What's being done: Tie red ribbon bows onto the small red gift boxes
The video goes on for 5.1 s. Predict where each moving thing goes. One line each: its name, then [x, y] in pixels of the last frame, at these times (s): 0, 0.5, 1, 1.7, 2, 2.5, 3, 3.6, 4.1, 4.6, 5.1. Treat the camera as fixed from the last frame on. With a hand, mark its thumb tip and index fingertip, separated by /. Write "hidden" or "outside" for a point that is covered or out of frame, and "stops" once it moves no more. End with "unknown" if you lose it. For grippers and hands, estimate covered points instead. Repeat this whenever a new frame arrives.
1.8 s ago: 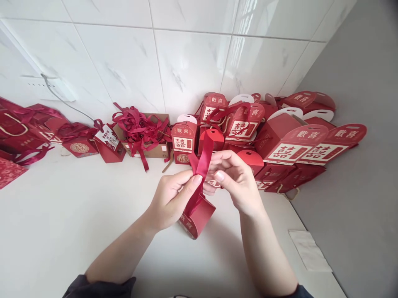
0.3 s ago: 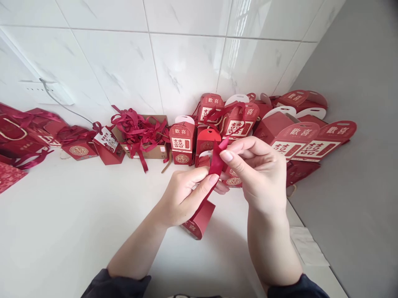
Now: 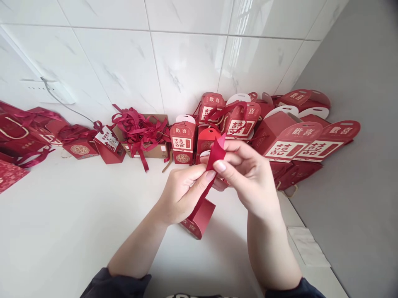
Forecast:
small red gift box: [198, 219] [204, 217] [206, 216] [207, 214] [209, 212] [196, 210] [200, 215] stops
red satin ribbon: [213, 164] [220, 183] [225, 179] [230, 175] [230, 177] [211, 181] [213, 179] [201, 191] [199, 194] [208, 195] [212, 196]
left hand: [215, 174]/[225, 186] [200, 230]/[213, 199] [211, 225]/[216, 192] [211, 219]/[210, 204] [214, 210]/[210, 209] [200, 205]/[201, 203] [204, 212]/[207, 209] [206, 214]/[208, 209] [205, 212]/[203, 210] stops
right hand: [216, 162]/[216, 152] [226, 169]/[230, 177] [233, 165]/[237, 171] [236, 161]/[240, 169] [236, 164]/[241, 171] [215, 177]/[219, 183] [222, 165]/[224, 169] [217, 200]/[216, 203] [204, 200]/[203, 201] [221, 182]/[217, 180] [236, 184]/[232, 184]

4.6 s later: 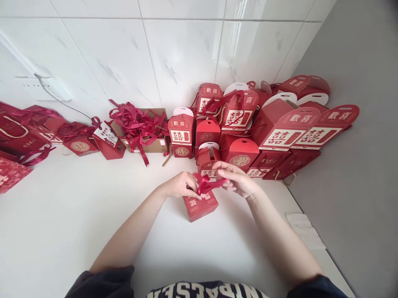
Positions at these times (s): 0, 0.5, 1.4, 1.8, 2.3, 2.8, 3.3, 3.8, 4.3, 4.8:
red satin ribbon: [206, 185] [211, 186] [204, 186] [204, 186] [208, 188] [205, 188] [204, 187] [203, 187] [203, 187] [198, 195]
left hand: [203, 202]/[200, 200] [204, 201]/[199, 201] [203, 200]/[204, 197] [205, 194]/[205, 198] [205, 196]/[206, 198] [205, 196]/[205, 199] [204, 195]/[207, 196] [203, 196]/[203, 199] [202, 193]/[198, 200] [204, 196]/[186, 200]
right hand: [218, 172]/[215, 171] [233, 174]/[229, 174] [208, 181]/[211, 187] [209, 186]/[214, 194] [224, 185]/[220, 188] [217, 196]/[209, 188] [213, 186]/[221, 196] [207, 190]/[212, 191] [205, 195]/[214, 202] [165, 222]/[170, 222]

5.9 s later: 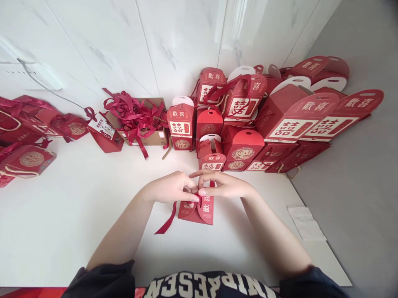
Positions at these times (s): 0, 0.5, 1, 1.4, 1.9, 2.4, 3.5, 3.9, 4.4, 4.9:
small red gift box: [197, 207] [196, 206] [195, 205] [196, 206] [200, 199] [200, 200] [201, 200] [202, 200] [199, 200] [198, 204]
red satin ribbon: [197, 196] [199, 197] [197, 200] [203, 211] [202, 209] [202, 210] [203, 212] [203, 212] [204, 207] [204, 190]
left hand: [200, 201]/[193, 205] [197, 202]/[198, 204] [197, 199]/[202, 200] [195, 204]/[198, 206] [197, 193]/[199, 198] [198, 196]/[200, 198] [198, 198]/[202, 200] [198, 198]/[202, 200] [201, 194]/[199, 198] [202, 198]/[198, 200]
right hand: [199, 195]/[203, 195] [206, 199]/[214, 198] [203, 212]/[206, 217] [209, 210]/[211, 212] [205, 195]/[200, 195] [204, 197]/[200, 196] [208, 197]/[205, 197] [208, 197]/[204, 197] [206, 191]/[212, 192] [214, 185]/[217, 190]

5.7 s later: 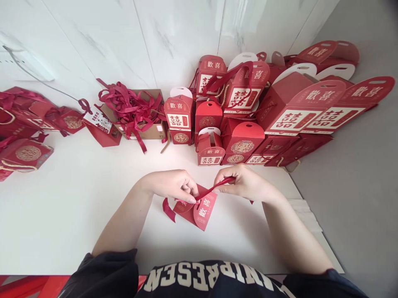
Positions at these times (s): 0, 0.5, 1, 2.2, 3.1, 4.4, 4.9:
small red gift box: [195, 208] [196, 204] [195, 202] [199, 195] [202, 195] [200, 199] [199, 210]
red satin ribbon: [205, 194] [201, 193] [200, 190] [175, 205] [197, 189] [200, 191] [204, 191]
left hand: [196, 203]/[195, 204] [199, 197]/[199, 197] [192, 190]/[193, 191] [187, 200]/[180, 193] [197, 194]/[186, 199] [178, 189]/[171, 194] [151, 165]/[170, 157]
right hand: [215, 189]/[217, 191] [204, 190]/[210, 194] [206, 192]/[205, 196] [220, 188]/[213, 179] [213, 184]/[211, 189] [230, 178]/[235, 188] [251, 141]/[257, 137]

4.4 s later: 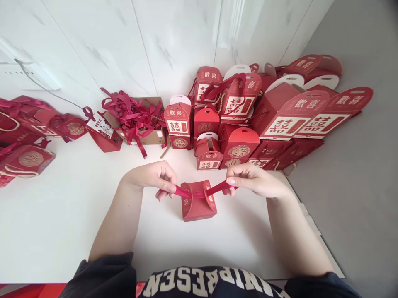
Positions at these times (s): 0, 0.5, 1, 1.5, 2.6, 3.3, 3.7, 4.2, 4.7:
small red gift box: [198, 202] [197, 212] [197, 212] [197, 212] [205, 204] [207, 202] stops
red satin ribbon: [199, 195] [202, 194] [209, 160] [206, 156] [210, 162] [211, 162] [206, 179] [210, 182] [216, 187]
left hand: [178, 192]/[171, 197] [153, 169]/[170, 162] [212, 133]/[207, 121] [213, 124]/[203, 125] [202, 209]/[214, 189] [209, 201]/[212, 198] [209, 202]/[212, 199] [210, 201]/[212, 199] [209, 197]/[212, 199]
right hand: [227, 181]/[233, 191] [245, 146]/[251, 142] [229, 127]/[244, 107] [212, 137]/[231, 120] [215, 143]/[221, 150] [222, 129]/[225, 134] [219, 182]/[221, 191] [213, 182]/[216, 187] [224, 183]/[227, 183]

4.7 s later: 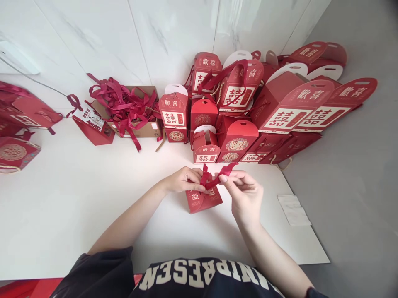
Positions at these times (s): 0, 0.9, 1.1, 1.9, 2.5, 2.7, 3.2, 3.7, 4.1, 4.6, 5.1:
small red gift box: [203, 195] [201, 196] [201, 197] [199, 203] [196, 208] [196, 204] [196, 204] [197, 198] [206, 195] [207, 191] [207, 190]
red satin ribbon: [213, 181] [190, 198] [180, 200] [190, 195] [198, 197] [194, 192] [192, 197] [188, 202] [211, 200] stops
left hand: [206, 191]/[208, 193] [205, 192]/[188, 193] [205, 192]/[188, 193] [204, 196]/[196, 195] [201, 205]/[189, 208] [198, 198]/[183, 203] [193, 197]/[196, 198] [195, 197]/[199, 198] [201, 185]/[204, 189] [201, 186]/[205, 188] [201, 187]/[208, 190]
right hand: [221, 177]/[224, 177] [153, 224]/[158, 232] [148, 225]/[147, 229] [195, 180]/[194, 182] [200, 193]/[205, 194] [201, 188]/[209, 188] [205, 210]/[209, 210] [206, 211]/[206, 208] [211, 182]/[208, 182] [210, 185]/[209, 184] [217, 181]/[213, 179]

